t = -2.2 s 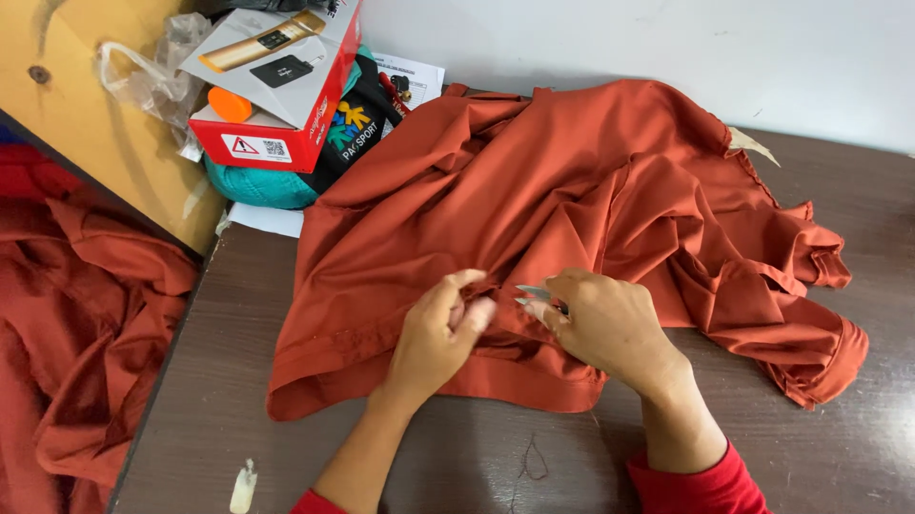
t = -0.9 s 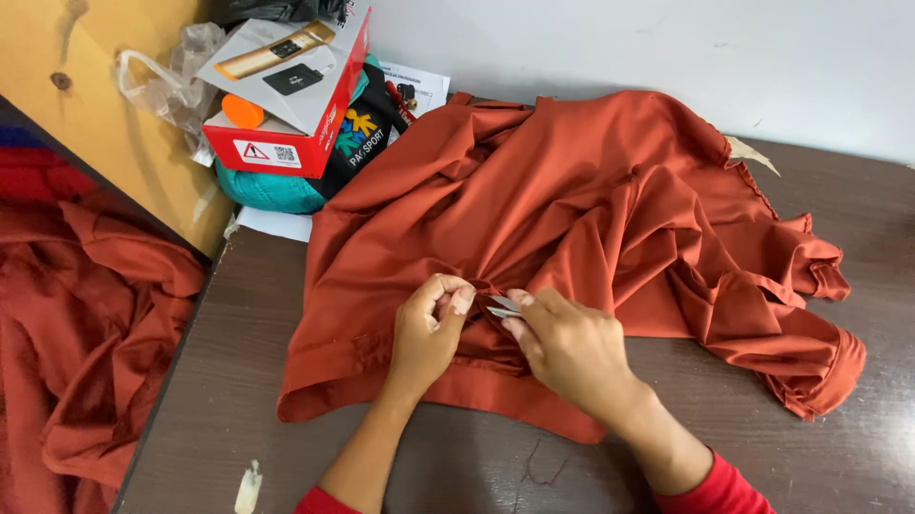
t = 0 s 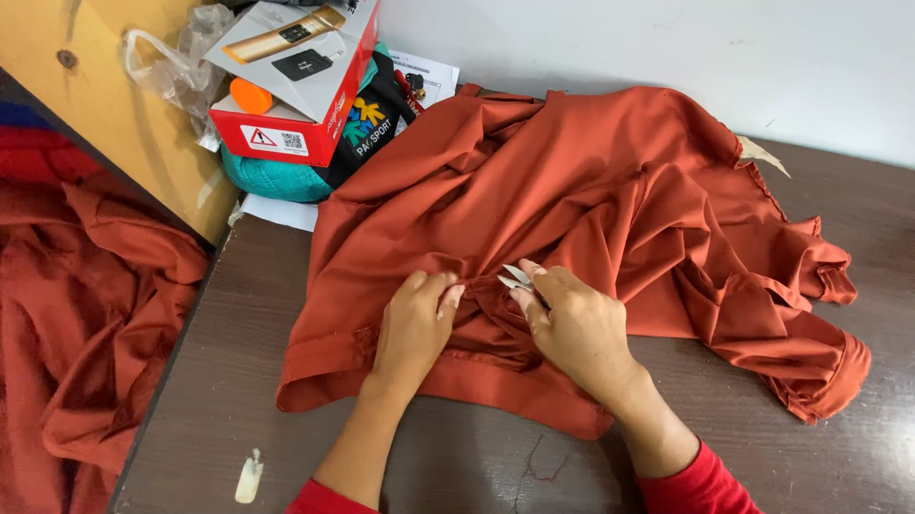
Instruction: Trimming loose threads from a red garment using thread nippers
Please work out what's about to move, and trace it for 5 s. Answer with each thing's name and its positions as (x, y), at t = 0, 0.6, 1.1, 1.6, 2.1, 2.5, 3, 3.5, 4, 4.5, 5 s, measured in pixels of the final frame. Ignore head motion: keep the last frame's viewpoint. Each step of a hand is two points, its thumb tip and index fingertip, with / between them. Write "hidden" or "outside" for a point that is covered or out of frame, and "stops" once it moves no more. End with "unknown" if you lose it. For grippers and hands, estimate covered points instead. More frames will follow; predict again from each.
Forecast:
rust-red garment: (569, 253) (567, 252) (566, 257) (566, 257) (572, 253) (582, 252) (572, 266) (592, 272) (591, 261) (560, 250) (565, 249)
metal thread nippers: (520, 281) (484, 289) (553, 266) (585, 342) (559, 350) (569, 341) (572, 361) (576, 384) (580, 412) (519, 306) (528, 302)
left hand: (458, 287)/(456, 274) (460, 284)/(454, 282) (412, 419)/(406, 442) outside (493, 411)/(484, 383) (478, 353)/(473, 342) (491, 404)/(490, 413) (538, 430)/(566, 417) (471, 457)/(490, 421) (449, 338)/(435, 329) (434, 288)/(460, 339)
right hand: (517, 295)/(521, 272) (497, 307)/(494, 299) (544, 281)/(538, 249) (543, 349)/(539, 339) (538, 354)/(529, 354) (549, 348)/(540, 349) outside outside/(568, 488) (550, 412)/(524, 400) (494, 308)/(476, 319) (507, 295)/(489, 301)

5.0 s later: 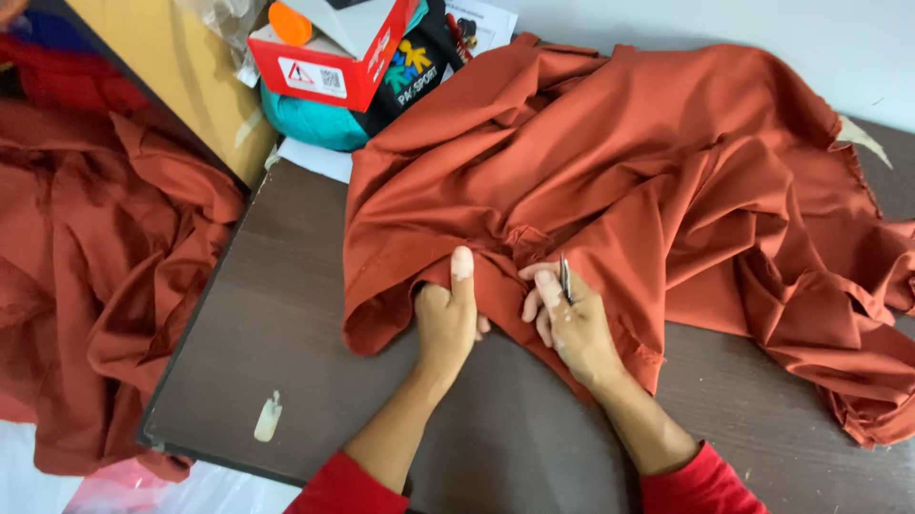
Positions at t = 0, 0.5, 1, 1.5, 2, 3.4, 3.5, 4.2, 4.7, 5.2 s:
metal thread nippers: (565, 277) (568, 286) (560, 274) (521, 390) (581, 283) (624, 257) (625, 259) (579, 248) (530, 268) (526, 265)
left hand: (465, 251)/(487, 308) (474, 255)/(484, 310) (519, 282)/(512, 267) (454, 245)/(464, 271) (523, 277)/(504, 254) (485, 249)/(460, 301) (496, 312)/(499, 394) (499, 264)/(501, 254) (501, 264)/(506, 262) (500, 263)/(506, 263)
right hand: (543, 268)/(522, 272) (537, 272)/(523, 276) (531, 272)/(525, 275) (500, 414)/(502, 418) (539, 270)/(537, 261) (589, 250)/(581, 259) (592, 249)/(585, 263) (581, 254)/(568, 237) (537, 279)/(535, 262) (538, 281)/(536, 278)

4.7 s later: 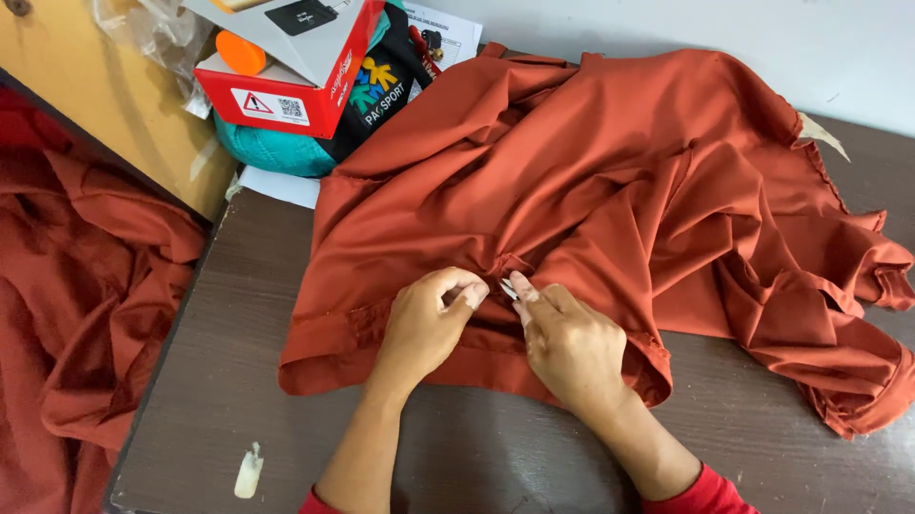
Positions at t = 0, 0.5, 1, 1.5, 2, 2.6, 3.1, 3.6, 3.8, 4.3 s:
metal thread nippers: (512, 291) (507, 288) (507, 289) (505, 289) (591, 257) (551, 286) (563, 300) (559, 281) (530, 335) (547, 298)
left hand: (482, 290)/(486, 286) (481, 289)/(487, 287) (483, 291)/(489, 288) (482, 290)/(488, 286) (502, 273)/(500, 259) (502, 259)/(498, 256) (501, 266)/(498, 261) (510, 272)/(507, 269) (498, 267)/(499, 265) (498, 268)/(497, 270)
right hand: (520, 303)/(516, 285) (521, 304)/(518, 301) (520, 306)/(518, 303) (516, 303)/(515, 297) (556, 262)/(552, 266) (521, 282)/(521, 272) (526, 304)/(535, 322) (524, 306)/(521, 301) (515, 347)/(503, 339) (531, 314)/(534, 291)

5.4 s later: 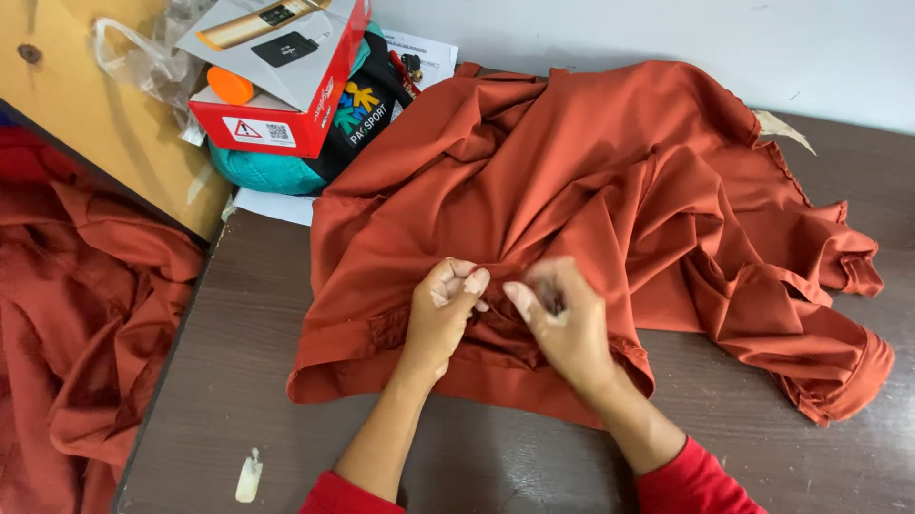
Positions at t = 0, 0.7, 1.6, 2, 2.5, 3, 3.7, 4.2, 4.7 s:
rust-red garment: (572, 238) (573, 239) (576, 245) (577, 250) (584, 258) (588, 250) (593, 245) (593, 236) (595, 233)
metal thread nippers: (549, 297) (565, 279) (578, 270) (585, 260) (602, 304) (568, 322) (523, 338) (524, 309) (521, 311)
left hand: (487, 275)/(486, 274) (486, 275)/(486, 274) (423, 274)/(429, 263) (459, 389)/(468, 360) (452, 284)/(455, 267) (453, 291)/(471, 269) (464, 299)/(481, 293) (435, 292)/(461, 280) (438, 293)/(461, 280)
right hand: (510, 290)/(523, 286) (545, 292)/(545, 277) (559, 272)/(558, 278) (562, 269)/(588, 290) (566, 283)/(558, 294) (530, 296)/(528, 292) (495, 349)/(492, 328) (512, 314)/(524, 297) (511, 315)/(519, 301)

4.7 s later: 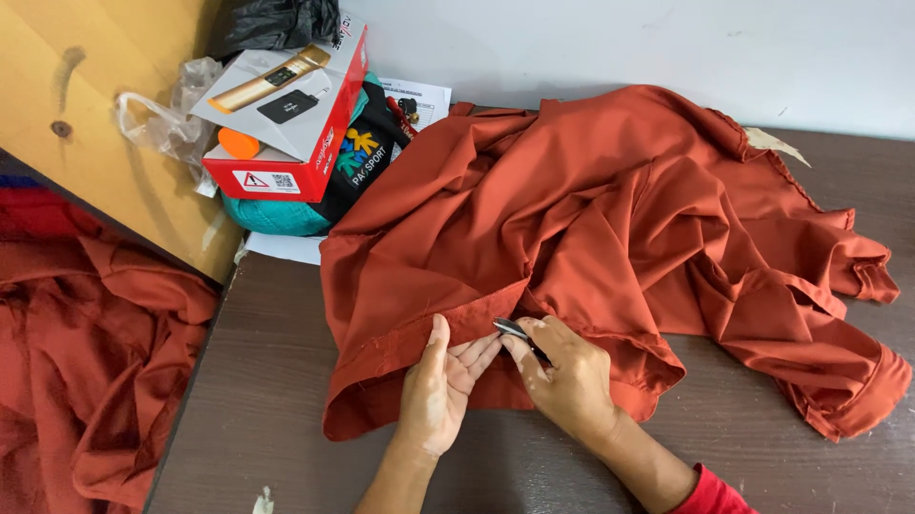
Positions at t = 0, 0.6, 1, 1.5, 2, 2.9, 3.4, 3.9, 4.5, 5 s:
rust-red garment: (586, 254) (586, 256) (585, 257) (578, 266) (580, 265) (577, 264) (578, 263) (572, 269) stops
metal thread nippers: (519, 334) (517, 332) (514, 350) (475, 403) (492, 350) (489, 354) (491, 355) (490, 383) (507, 391) (506, 444)
left hand: (436, 321)/(460, 307) (438, 322)/(477, 313) (435, 323)/(496, 320) (388, 315)/(417, 298) (398, 313)/(447, 343) (405, 315)/(444, 341) (409, 322)/(425, 318) (419, 324)/(440, 334) (430, 343)/(442, 323) (415, 329)/(435, 319)
right hand: (509, 339)/(516, 324) (513, 337)/(518, 324) (514, 346)/(500, 331) (459, 440)/(463, 395) (476, 361)/(491, 341) (475, 366)/(490, 348) (477, 364)/(490, 359) (475, 398)/(493, 363) (499, 396)/(482, 393) (477, 472)/(483, 456)

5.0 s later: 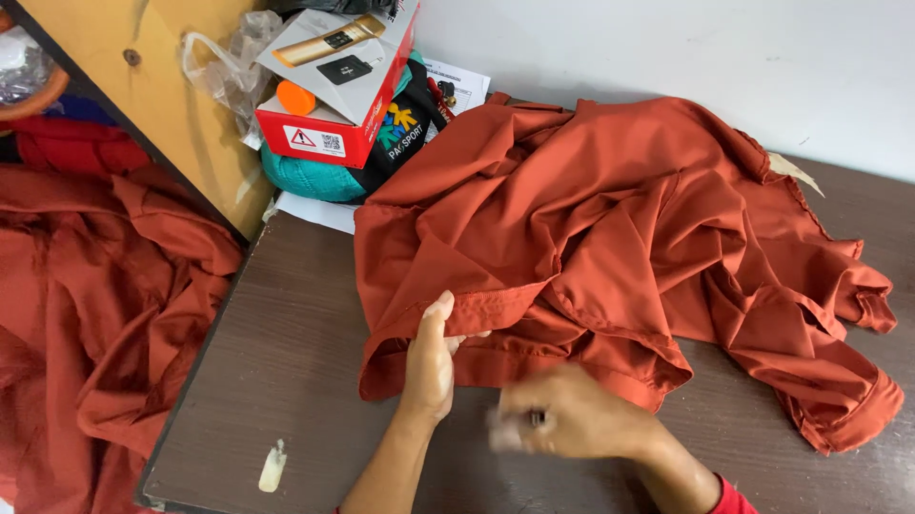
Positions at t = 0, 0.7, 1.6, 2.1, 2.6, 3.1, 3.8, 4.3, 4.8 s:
rust-red garment: (605, 263) (605, 259) (619, 253) (622, 250) (623, 252) (620, 249) (623, 247) (619, 250) (615, 252)
metal thread nippers: (526, 420) (535, 344) (562, 305) (566, 300) (536, 311) (564, 309) (526, 339) (540, 328) (553, 337)
left hand: (446, 302)/(464, 295) (434, 291)/(470, 303) (467, 300)/(481, 314) (503, 306)/(517, 302) (501, 307)/(509, 291) (489, 312)/(497, 325) (490, 299)/(479, 330) (499, 311)/(512, 323) (498, 315)/(510, 316)
right hand: (497, 443)/(502, 429) (501, 349)/(525, 336) (535, 299)/(531, 300) (534, 295)/(535, 296) (514, 309)/(530, 285) (542, 299)/(549, 289) (512, 361)/(515, 330) (529, 332)/(533, 313) (520, 330)/(535, 306)

